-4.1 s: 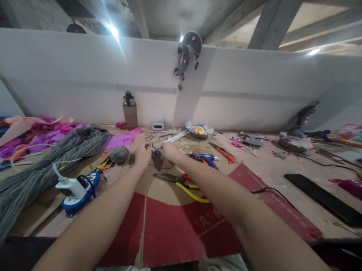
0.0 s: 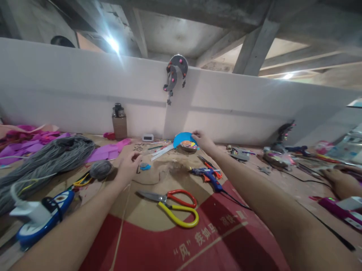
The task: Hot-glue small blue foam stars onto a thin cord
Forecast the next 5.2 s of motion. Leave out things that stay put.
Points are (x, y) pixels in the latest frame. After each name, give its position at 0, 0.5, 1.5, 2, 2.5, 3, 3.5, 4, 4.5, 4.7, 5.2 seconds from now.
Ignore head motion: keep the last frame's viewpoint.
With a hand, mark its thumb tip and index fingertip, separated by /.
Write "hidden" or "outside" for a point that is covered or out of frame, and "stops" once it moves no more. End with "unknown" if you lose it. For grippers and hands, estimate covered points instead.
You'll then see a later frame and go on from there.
blue foam crescent: (182, 137) (154, 158) (153, 173) (149, 172) (148, 172) (150, 172) (154, 177) (156, 182) (152, 177) stops
thin gray yarn strand: (149, 184) hidden hidden hidden (157, 173) (163, 176) (166, 176) (168, 178) (165, 175) stops
left hand: (142, 154)/(142, 155) (160, 163)/(159, 164) (165, 167)/(165, 167) (162, 164)/(160, 164) (158, 161)/(156, 161) (159, 165)/(156, 161) (163, 168)/(161, 162) (168, 169)/(165, 168) (162, 162)/(160, 165) (160, 161)/(156, 163) (160, 162)/(156, 164)
right hand: (193, 135)/(190, 135) (167, 166)/(166, 169) (171, 166)/(172, 172) (173, 164)/(171, 169) (165, 177)/(158, 176) (169, 169)/(168, 171) (169, 169)/(170, 170) (166, 171)/(166, 175) (178, 159)/(176, 159) (195, 161)/(194, 162) unknown

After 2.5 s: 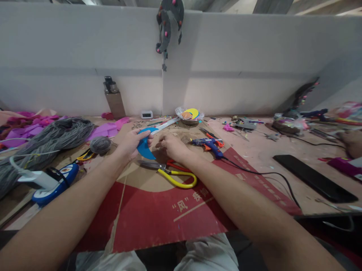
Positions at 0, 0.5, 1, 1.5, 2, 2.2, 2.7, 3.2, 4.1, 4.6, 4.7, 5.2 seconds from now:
blue foam crescent: (143, 143) (145, 143) (149, 148) (151, 151) (147, 147) (145, 146) (145, 146) (146, 148) (152, 150) stops
blue hot glue gun: (209, 145) (209, 145) (209, 145) (209, 145) (209, 145) (209, 145) (206, 138) (203, 131) (187, 135) stops
thin gray yarn strand: (155, 147) (160, 148) (163, 147) (164, 148) (161, 146) (161, 145) (162, 145) (162, 145) (167, 145) stops
left hand: (152, 132)/(150, 132) (154, 136)/(151, 133) (157, 138)/(156, 132) (162, 138)/(159, 138) (156, 132)/(155, 135) (154, 132)/(150, 134) (154, 133)/(150, 135) (155, 134)/(150, 136) (160, 137)/(155, 138) stops
right hand: (162, 149)/(155, 149) (165, 140)/(165, 142) (164, 138)/(165, 140) (160, 140)/(160, 144) (172, 127)/(171, 128) (192, 129)/(191, 131) unknown

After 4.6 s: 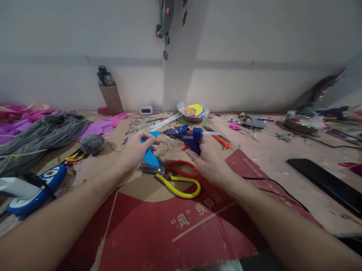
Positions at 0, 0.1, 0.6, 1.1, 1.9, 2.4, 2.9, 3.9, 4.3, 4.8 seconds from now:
blue foam crescent: (149, 153) (149, 153) (149, 154) (149, 154) (149, 154) (147, 154) (147, 155) (152, 160) (151, 156) (152, 157)
blue hot glue gun: (189, 136) (189, 136) (188, 136) (188, 137) (188, 137) (191, 135) (195, 138) (205, 147) stops
thin gray yarn strand: (166, 146) (166, 146) (167, 147) (167, 150) (167, 150) (166, 149) (165, 150) (165, 155) (163, 148) (165, 148)
left hand: (158, 138)/(153, 139) (158, 138)/(153, 139) (159, 139)/(154, 139) (160, 139)/(155, 140) (159, 139)/(155, 140) (158, 136)/(153, 138) (160, 135)/(157, 139) (167, 145)/(168, 148) (164, 139)/(163, 141) (165, 139)/(163, 141)

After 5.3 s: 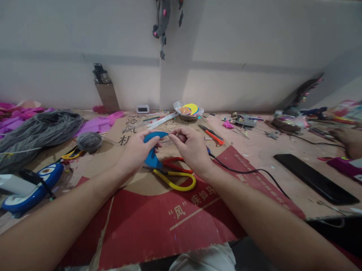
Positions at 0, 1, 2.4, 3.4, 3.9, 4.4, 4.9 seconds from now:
blue foam crescent: (151, 150) (151, 151) (150, 152) (155, 147) (154, 147) (154, 147) (167, 126)
left hand: (162, 137)/(163, 135) (163, 140)/(165, 139) (165, 141)/(165, 139) (151, 131)/(157, 137) (142, 129)/(145, 134) (143, 133)/(147, 139) (137, 129)/(139, 136)
right hand: (171, 135)/(170, 136) (171, 136)/(170, 136) (170, 138)/(170, 142) (175, 137)/(176, 143) (175, 137)/(176, 142) (174, 138)/(175, 143) (193, 124)/(190, 128)

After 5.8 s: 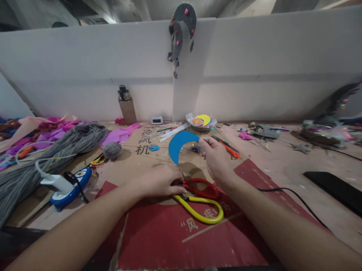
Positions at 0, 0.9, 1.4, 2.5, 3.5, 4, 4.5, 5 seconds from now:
blue foam crescent: (177, 142) (172, 149) (165, 154) (160, 168) (149, 164) (154, 170) (150, 162) (148, 160)
blue hot glue gun: (195, 149) (195, 149) (195, 149) (195, 149) (195, 149) (195, 149) (195, 149) (203, 150)
red and yellow scissors: (183, 192) (181, 202) stops
thin gray yarn strand: hidden (188, 153) (181, 156) (176, 161) (171, 156) (169, 167) (163, 146) (161, 150)
left hand: (187, 191)/(185, 187) (190, 187)/(182, 190) (170, 150)/(166, 137) (176, 163)/(175, 161) (165, 146)/(162, 148) (171, 153)/(169, 155) (161, 142)/(158, 145) (158, 142)/(155, 143)
right hand: (199, 139)/(199, 144) (191, 146)/(193, 150) (186, 150)/(186, 154) (179, 158)/(179, 160) (179, 198)/(190, 203) (173, 163)/(171, 159) (199, 142)/(197, 143) (208, 156)/(210, 156)

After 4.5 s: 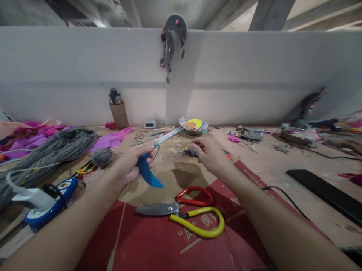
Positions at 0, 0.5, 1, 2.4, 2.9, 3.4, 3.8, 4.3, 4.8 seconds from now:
blue hot glue gun: (192, 153) (200, 153) (197, 137) (186, 148) (187, 148) (186, 148) (186, 148) (188, 148) (191, 142)
right hand: (193, 146)/(191, 146) (202, 160)/(203, 160) (191, 150)/(189, 145) (186, 160)/(181, 156) (185, 161)/(181, 156) (185, 161)/(182, 157) (185, 160)/(182, 157) (185, 160)/(181, 153) (186, 158)/(186, 153)

